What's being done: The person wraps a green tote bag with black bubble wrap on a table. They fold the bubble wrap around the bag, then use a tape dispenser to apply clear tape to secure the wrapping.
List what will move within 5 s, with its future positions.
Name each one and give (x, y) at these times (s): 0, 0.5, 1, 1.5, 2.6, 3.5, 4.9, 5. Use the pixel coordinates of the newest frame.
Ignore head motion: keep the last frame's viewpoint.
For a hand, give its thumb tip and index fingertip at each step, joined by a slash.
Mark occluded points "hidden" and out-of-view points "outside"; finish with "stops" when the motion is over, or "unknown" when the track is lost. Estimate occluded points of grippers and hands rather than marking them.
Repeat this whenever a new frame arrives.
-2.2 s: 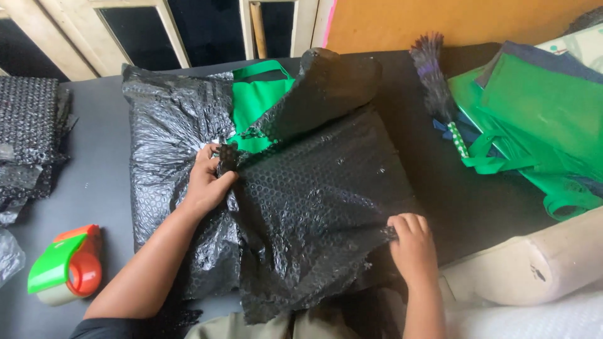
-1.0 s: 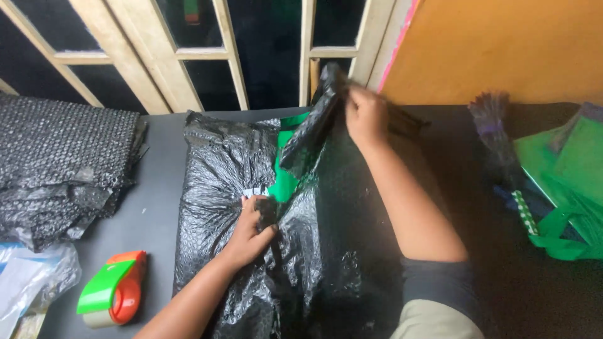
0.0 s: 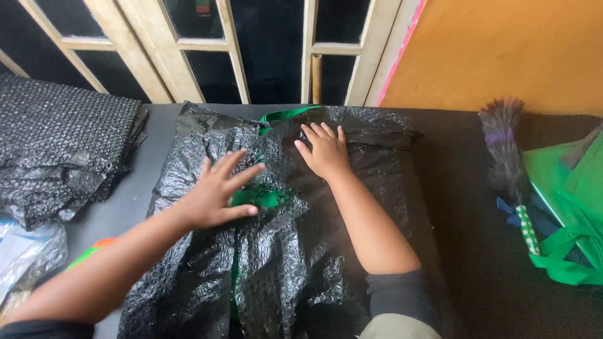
black bubble wrap sheet: (287, 221) (290, 214) (277, 205) (287, 203) (296, 216) stops
left hand: (262, 216)/(264, 169) (272, 218)/(270, 186) (270, 220)/(275, 191) (235, 181)/(228, 151) (267, 209)/(269, 184) (257, 230)/(260, 223) (246, 255)/(251, 222) (244, 255)/(249, 224)
right hand: (297, 142)/(303, 127) (407, 127)/(414, 121) (377, 106)/(382, 99) (280, 175)/(272, 148) (256, 157)/(253, 134) (255, 160)/(252, 138) (257, 150)/(264, 121) (262, 162)/(265, 139)

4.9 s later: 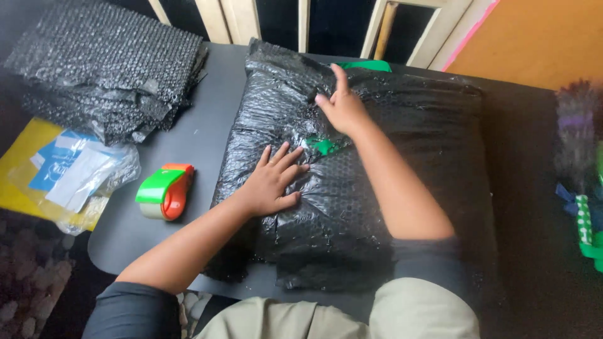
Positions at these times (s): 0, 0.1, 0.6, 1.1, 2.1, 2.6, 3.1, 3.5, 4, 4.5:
black bubble wrap sheet: (353, 174) (352, 170) (345, 176) (353, 172) (349, 173) (346, 168) (347, 164) (344, 166) (340, 165) (341, 155)
left hand: (301, 194)/(308, 166) (298, 195)/(305, 167) (286, 177)/(293, 139) (282, 176)/(304, 145) (295, 155)/(306, 132) stops
right hand: (321, 97)/(332, 67) (328, 108)/(333, 86) (333, 150)/(334, 146) (333, 114)/(335, 117) (318, 150)/(314, 141) (324, 137)/(324, 118) (327, 67)/(333, 69) (305, 64)/(312, 52) (469, 75)/(479, 81) (472, 78)/(464, 73)

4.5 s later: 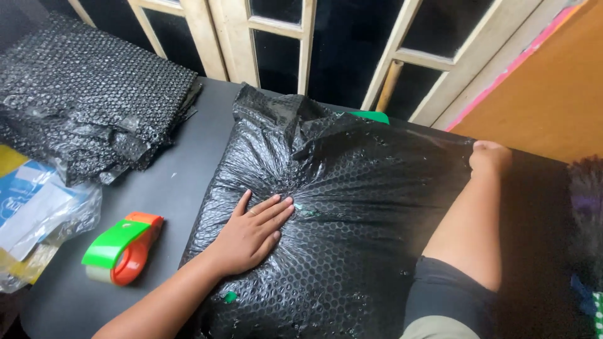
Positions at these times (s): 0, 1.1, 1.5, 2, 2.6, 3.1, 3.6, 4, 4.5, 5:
black bubble wrap sheet: (334, 226) (341, 226) (342, 224) (343, 227) (345, 253) (345, 263) (343, 261) (350, 256) (346, 256) (349, 252)
left hand: (280, 235)/(293, 207) (277, 233)/(294, 209) (277, 233)/(294, 209) (278, 233)/(295, 209) (281, 231)/(296, 208) (240, 223)/(257, 196) (243, 294)/(255, 263) (252, 289)/(256, 274) (275, 241)/(284, 209) (280, 247)/(295, 222)
right hand: (479, 150)/(471, 144) (335, 112)/(339, 106) (343, 108)/(344, 104) (328, 121)/(335, 104) (320, 291)/(317, 247) (302, 296)/(316, 243) (316, 274)/(317, 244) (319, 261)/(316, 234) (316, 267)/(313, 237) (303, 257)/(300, 231)

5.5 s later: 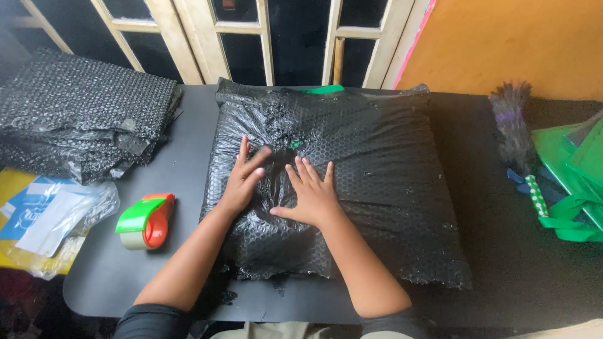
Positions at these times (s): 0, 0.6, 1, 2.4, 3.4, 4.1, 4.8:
orange and green tape dispenser: (145, 221) (145, 221) (145, 221) (123, 235) (329, 293) (339, 292) (342, 297)
left hand: (265, 171)/(265, 150) (267, 177)/(275, 163) (236, 161)/(240, 143) (107, 244)/(114, 229) (315, 285)/(321, 271) (336, 338)/(318, 320) outside/(313, 322)
right hand: (272, 212)/(289, 166) (272, 244)/(281, 206) (275, 245)/(283, 212) (274, 264)/(275, 245) (348, 289)/(362, 269) (368, 279)/(370, 285) (358, 320)/(373, 322)

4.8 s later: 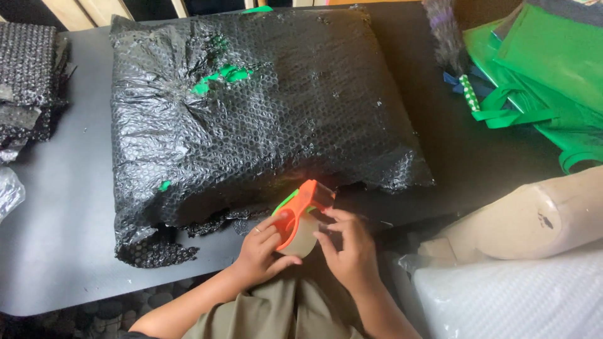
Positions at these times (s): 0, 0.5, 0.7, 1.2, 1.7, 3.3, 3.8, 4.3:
orange and green tape dispenser: (301, 218) (303, 231) (306, 240) (303, 239) (294, 252) (66, 238) (20, 201) outside
strip of clear tape: hidden (346, 250) (368, 239) (366, 218) (338, 230) (280, 254) (288, 183) (281, 58)
left hand: (300, 263)/(278, 248) (291, 273)/(276, 252) (291, 277)/(277, 259) (285, 262)/(276, 252) (255, 274)/(246, 272) (39, 250)/(27, 251) (61, 202)/(39, 226) (135, 133)/(129, 104)
right hand: (317, 233)/(331, 231) (376, 252)/(393, 260) (394, 232)/(409, 243) (394, 204)/(406, 211) (345, 217)/(358, 227) (287, 231)/(299, 238) (297, 192)/(321, 163) (344, 4)/(307, 35)

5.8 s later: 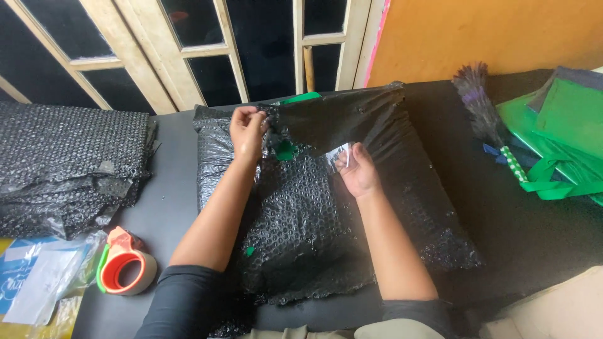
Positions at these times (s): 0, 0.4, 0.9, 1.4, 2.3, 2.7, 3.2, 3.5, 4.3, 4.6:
strip of clear tape: (338, 156) (336, 159) (333, 161) (332, 160) (332, 160) (331, 160) (304, 170) (256, 187) (282, 161) (276, 164)
left hand: (264, 114)/(258, 110) (269, 116)/(258, 98) (261, 198)/(260, 167) (256, 160)/(255, 135) (268, 167)/(271, 153) (279, 176)/(269, 156) (275, 178)/(269, 159) stops
right hand: (354, 146)/(356, 147) (352, 149)/(353, 152) (352, 148)/(353, 151) (350, 149)/(353, 152) (346, 150)/(348, 154) (345, 150)/(348, 155) (312, 165)/(316, 166) (265, 178)/(269, 178) (292, 161)/(301, 142) (276, 177)/(273, 163)

